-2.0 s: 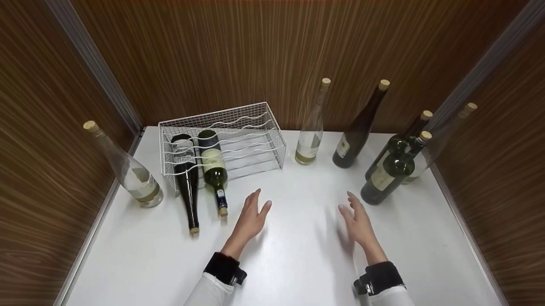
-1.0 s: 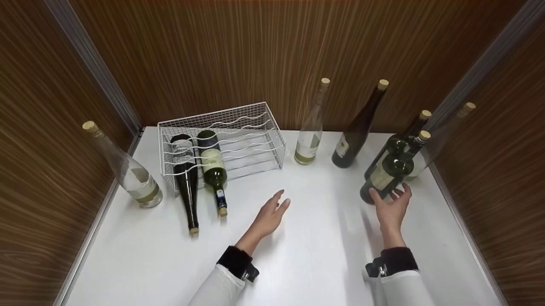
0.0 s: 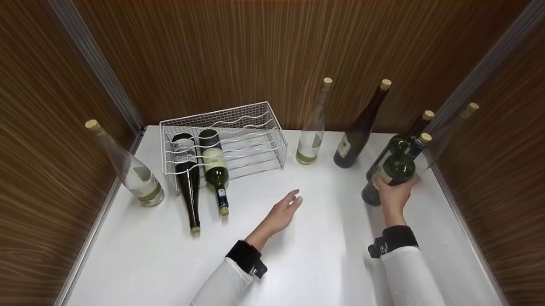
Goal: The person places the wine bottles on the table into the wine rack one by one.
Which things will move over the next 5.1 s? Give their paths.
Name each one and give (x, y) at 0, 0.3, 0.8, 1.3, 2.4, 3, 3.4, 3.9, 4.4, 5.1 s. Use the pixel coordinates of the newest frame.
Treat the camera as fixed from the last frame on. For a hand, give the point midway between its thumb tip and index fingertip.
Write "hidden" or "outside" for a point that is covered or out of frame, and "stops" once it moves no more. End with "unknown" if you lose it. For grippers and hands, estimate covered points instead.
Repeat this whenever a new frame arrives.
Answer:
dark green wine bottle with pale label: (393, 173) (388, 174) (373, 174) (350, 181) (321, 199) (314, 201) (307, 201) (295, 200) (280, 200) (256, 192)
left hand: (304, 190) (305, 189) (302, 186) (298, 185) (307, 210) (300, 220) (295, 222) (285, 219) (270, 220) (251, 214)
right hand: (398, 170) (392, 170) (375, 173) (357, 180) (321, 196) (316, 197) (315, 198) (315, 197) (305, 198) (302, 201)

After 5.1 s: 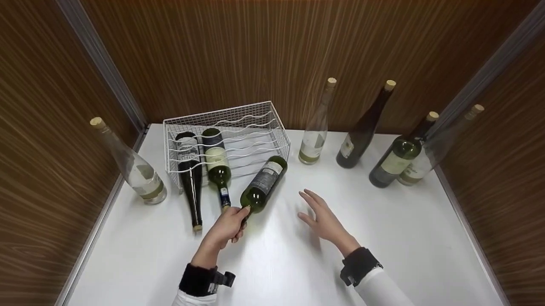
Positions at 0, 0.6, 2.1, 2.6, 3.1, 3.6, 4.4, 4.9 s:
dark green wine bottle with pale label: (259, 191) (254, 186) (245, 174) (245, 171) (245, 167) (244, 163) stops
left hand: (253, 213) (256, 209) (257, 199) (259, 195) (260, 190) (258, 185) (259, 180) (258, 179)
right hand: (304, 201) (300, 202) (281, 202) stops

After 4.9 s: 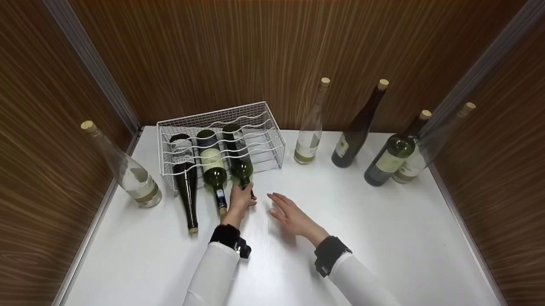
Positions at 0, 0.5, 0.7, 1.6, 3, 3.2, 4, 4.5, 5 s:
left hand: (254, 180) (252, 183) (252, 183) (256, 185) (252, 181) (252, 180) (255, 180) (254, 182) (234, 180)

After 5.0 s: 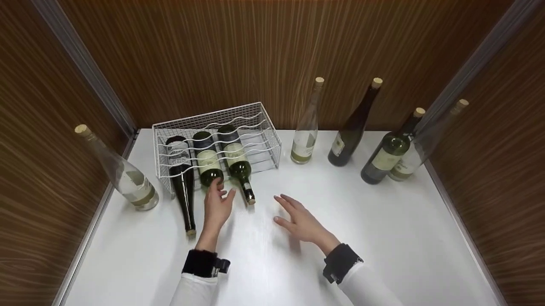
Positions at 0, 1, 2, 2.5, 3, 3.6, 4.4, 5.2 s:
tall clear glass wine bottle: (123, 175) (123, 175) (123, 174) (122, 174) (147, 180) (179, 189) (209, 197) (218, 198)
left hand: (231, 181) (140, 196) (134, 175) (133, 178) (149, 183) (177, 187) (211, 194) (225, 195)
right hand: (279, 205) (270, 204) (272, 203) (274, 203) (272, 200) (273, 188) (269, 192) (270, 210)

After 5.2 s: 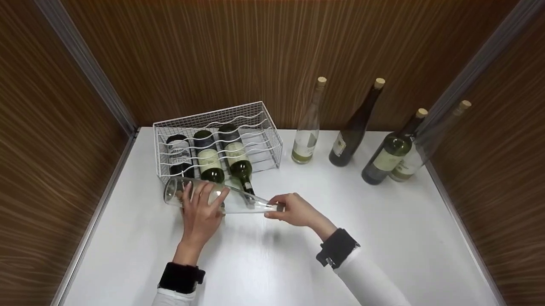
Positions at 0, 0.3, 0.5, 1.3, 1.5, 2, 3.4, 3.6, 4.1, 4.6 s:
tall clear glass wine bottle: (220, 198) (223, 198) (227, 197) (265, 188) (271, 189) (289, 187) (275, 176) (272, 173) (270, 169) (269, 169)
left hand: (226, 195) (230, 193) (233, 192) (257, 201) (259, 202) (259, 204) (261, 201) stops
right hand: (271, 210) (275, 212) (278, 212) (310, 211) (317, 212) (332, 214) (300, 204) (296, 203) (291, 203) (290, 205)

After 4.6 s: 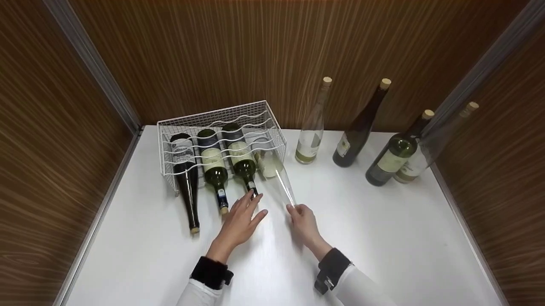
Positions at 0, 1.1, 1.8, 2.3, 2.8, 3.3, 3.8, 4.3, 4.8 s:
tall clear glass wine bottle: (272, 168) (268, 159) stops
right hand: (293, 205) (285, 192) (283, 191) (285, 183) (284, 184) (281, 189) stops

